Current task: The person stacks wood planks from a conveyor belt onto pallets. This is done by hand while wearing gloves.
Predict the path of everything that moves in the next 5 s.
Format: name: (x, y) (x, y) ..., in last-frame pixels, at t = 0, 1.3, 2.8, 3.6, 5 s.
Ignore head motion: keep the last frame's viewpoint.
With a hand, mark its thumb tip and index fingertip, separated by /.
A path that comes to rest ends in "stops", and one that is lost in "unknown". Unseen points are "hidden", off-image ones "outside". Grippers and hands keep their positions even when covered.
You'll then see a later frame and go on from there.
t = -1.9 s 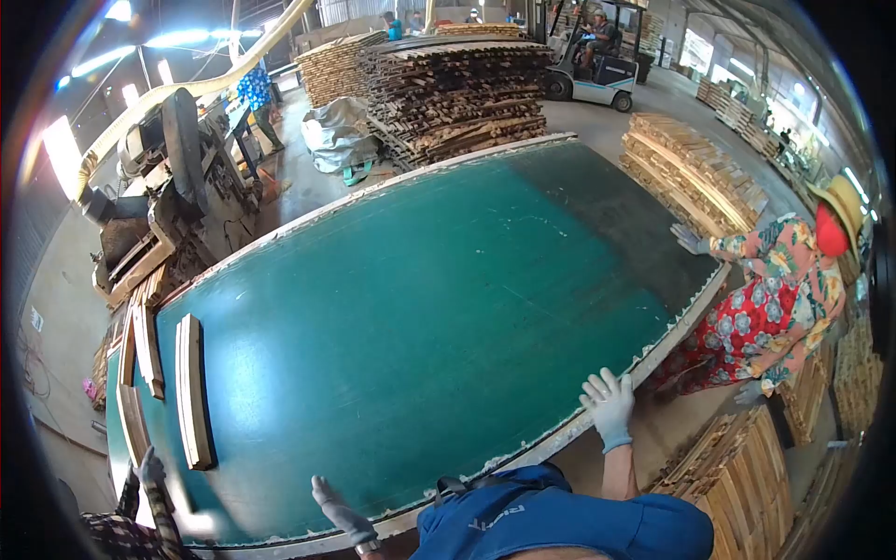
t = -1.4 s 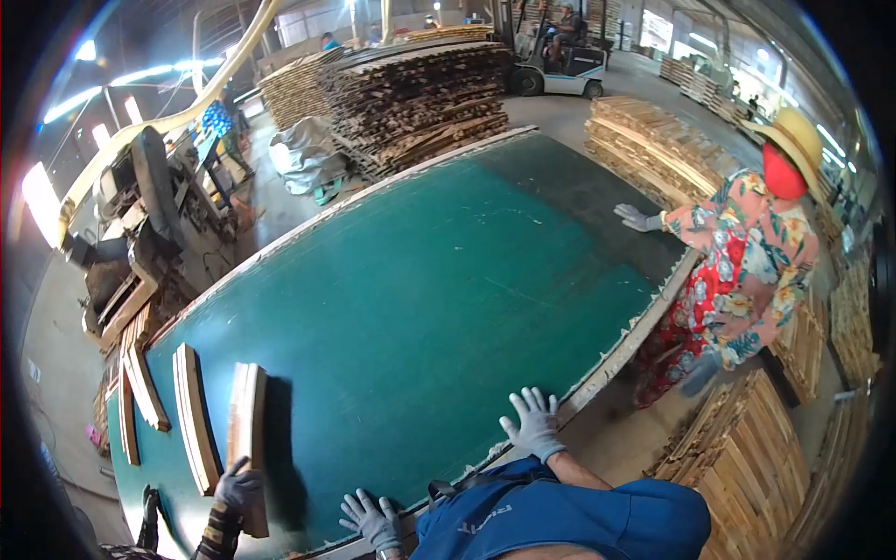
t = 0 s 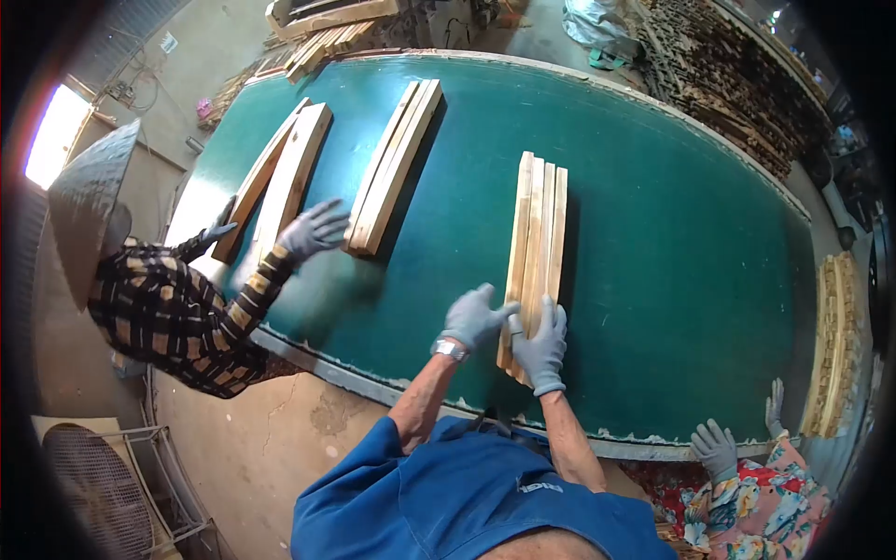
bundle of pale wood planks: (535, 263) (736, 367) hidden hidden hidden
bundle of tan wood planks: (392, 164) (392, 164) (418, 176) (475, 231) (493, 238)
left hand: (514, 310)/(486, 290) (326, 357)/(298, 336) (347, 196)/(353, 201) (260, 168)/(255, 162) (272, 186)/(274, 186)
right hand: (512, 321)/(552, 298) (717, 362)/(731, 379) (366, 203)/(400, 194) (428, 279)/(451, 238) (446, 271)/(468, 231)

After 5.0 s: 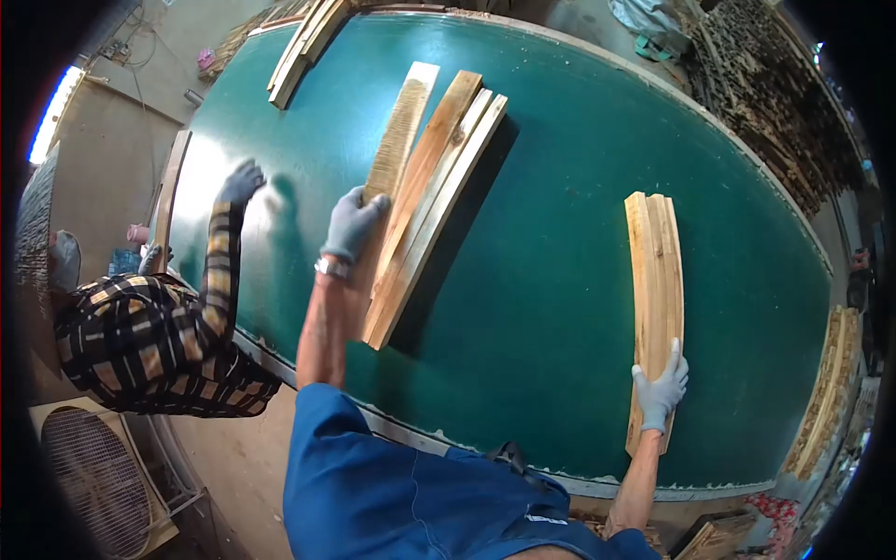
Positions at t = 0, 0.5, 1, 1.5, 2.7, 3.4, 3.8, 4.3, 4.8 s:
bundle of tan wood planks: (657, 316) (657, 315) (658, 314) (672, 305) (570, 375) hidden hidden outside outside
bundle of rough-faced wood planks: (424, 210) (431, 201) (439, 210) (448, 202) (505, 167) outside hidden outside outside
left hand: (384, 197)/(381, 193) (457, 251)/(447, 222) (413, 206)/(392, 184) (426, 186)/(410, 173) (480, 278)/(498, 262) outside unknown
right hand: (639, 372)/(680, 340) (641, 370)/(682, 338) (641, 369)/(682, 336) (650, 357)/(687, 322) (455, 424)/(587, 384) outside unknown

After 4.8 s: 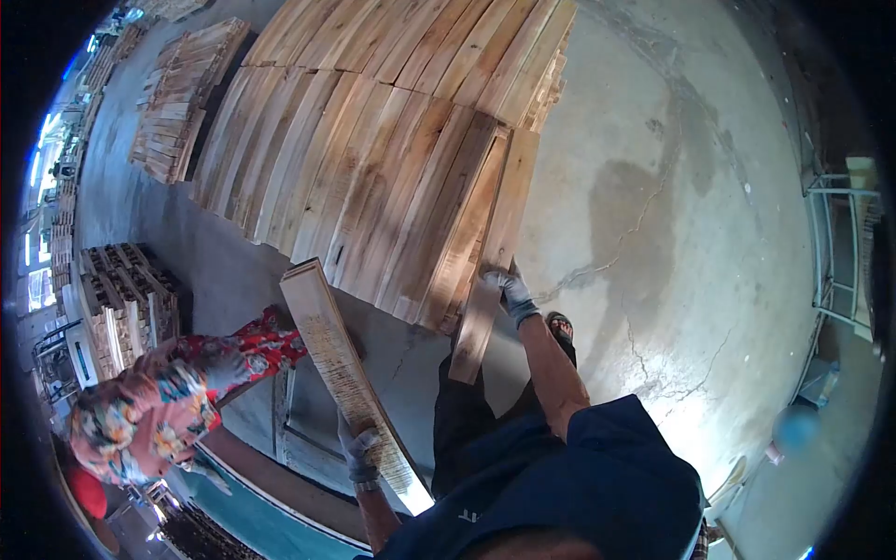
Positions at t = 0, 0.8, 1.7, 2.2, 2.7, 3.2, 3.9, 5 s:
bundle of tan wood planks: (498, 252) (472, 230) (472, 215) (467, 217) (467, 217) hidden hidden hidden
bundle of rough-faced wood planks: (350, 388) (333, 368) (351, 330) (339, 301) (337, 301) (464, 420) (653, 509) (624, 549)
single knotted wood plank: (498, 252) (464, 221) (465, 199) (527, 204) (572, 144) (511, 169) outside outside
left hand: (374, 434)/(356, 398) (354, 418)/(340, 393) (362, 389)/(346, 363) (351, 339)/(334, 303) (359, 314)/(331, 299) (523, 428)/(472, 445) (680, 498)/(669, 497) (638, 546)/(648, 537)
right hand: (487, 278)/(504, 246) (459, 257)/(484, 226) (454, 214)/(489, 200) (543, 203)/(558, 199) (597, 128)/(600, 132) (515, 81)/(495, 90) outside outside

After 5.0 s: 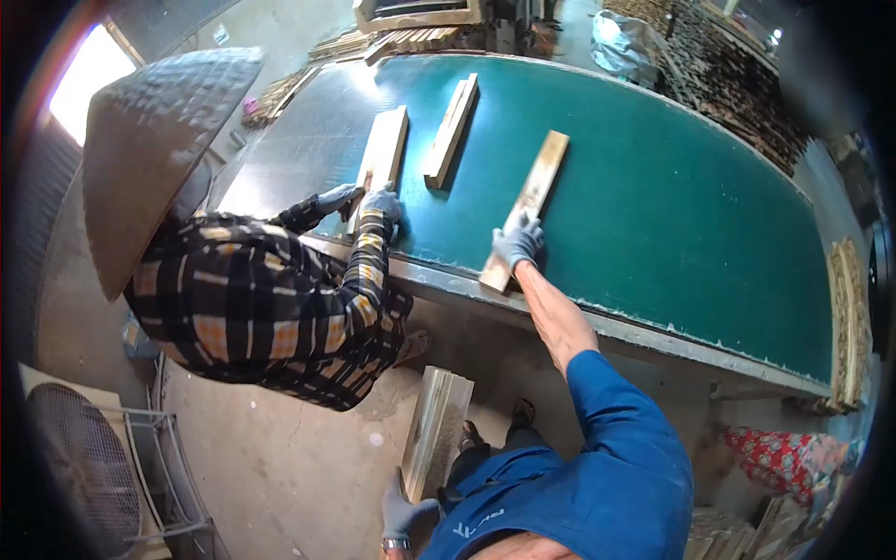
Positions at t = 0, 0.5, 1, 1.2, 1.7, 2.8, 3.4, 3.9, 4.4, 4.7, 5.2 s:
bundle of rough-faced wood planks: (433, 448) (469, 436) outside outside outside hidden hidden hidden hidden hidden hidden
single knotted wood plank: (526, 209) (555, 290) hidden hidden hidden hidden hidden hidden hidden hidden hidden
bundle of thick wood planks: (451, 130) (451, 130) (451, 130) (451, 130) (451, 130) (451, 130) (451, 130) (451, 130) (451, 130) (451, 130) (734, 376)
left hand: (435, 501)/(401, 469) (432, 478)/(450, 431) outside outside outside outside outside outside outside outside/(427, 553) (409, 516)/(397, 505)
right hand: (500, 233)/(527, 214) (575, 485)/(603, 470) outside outside outside unknown

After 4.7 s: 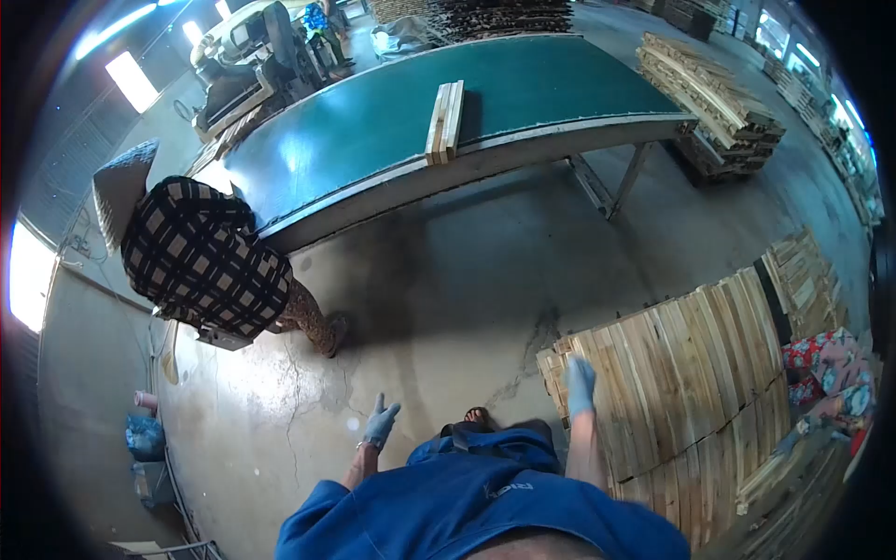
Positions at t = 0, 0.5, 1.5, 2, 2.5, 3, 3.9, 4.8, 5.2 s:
bundle of thick wood planks: (445, 122) (441, 103) (422, 106) (431, 63) (467, 61) (557, 78) (751, 141) (812, 220) (812, 222)
left hand: (398, 407)/(380, 396) (366, 393)/(361, 402) (419, 105)/(429, 114) (422, 88)/(426, 90) (446, 74)/(454, 79) (534, 72)/(543, 81) (661, 107)/(656, 106) (605, 162)/(602, 165) (605, 171)/(603, 175)
right hand: (571, 360)/(569, 369) (445, 132)/(473, 120) (426, 130)/(439, 128) (459, 93)/(468, 64) (472, 95)/(485, 72) (549, 92)/(566, 83) (757, 152)/(751, 156) (819, 229)/(816, 231) (822, 232)/(819, 233)

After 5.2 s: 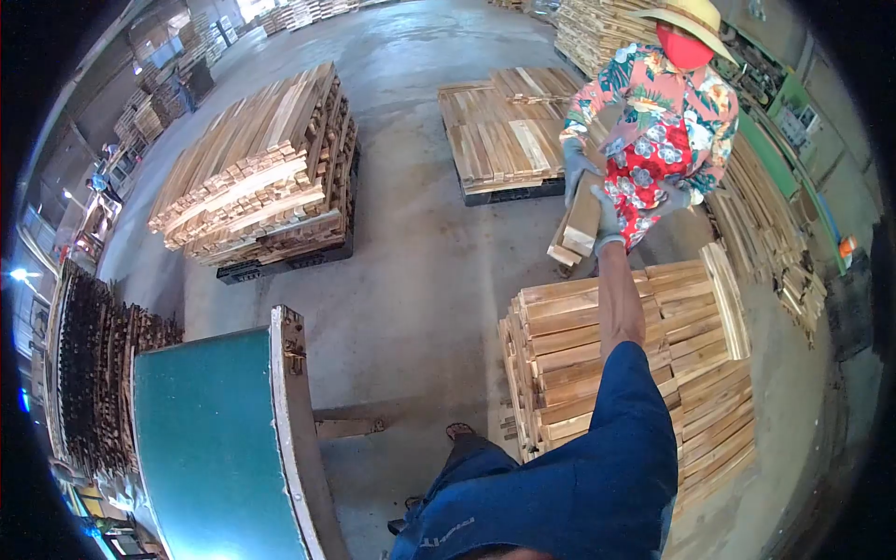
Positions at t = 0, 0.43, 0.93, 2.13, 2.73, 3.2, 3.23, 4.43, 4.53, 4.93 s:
left hand: (369, 527)/(371, 524) (398, 541)/(396, 539) (458, 554)/(452, 556) unknown
right hand: (598, 187)/(586, 184) (548, 204)/(537, 202) (295, 537)/(276, 533) outside outside outside outside unknown

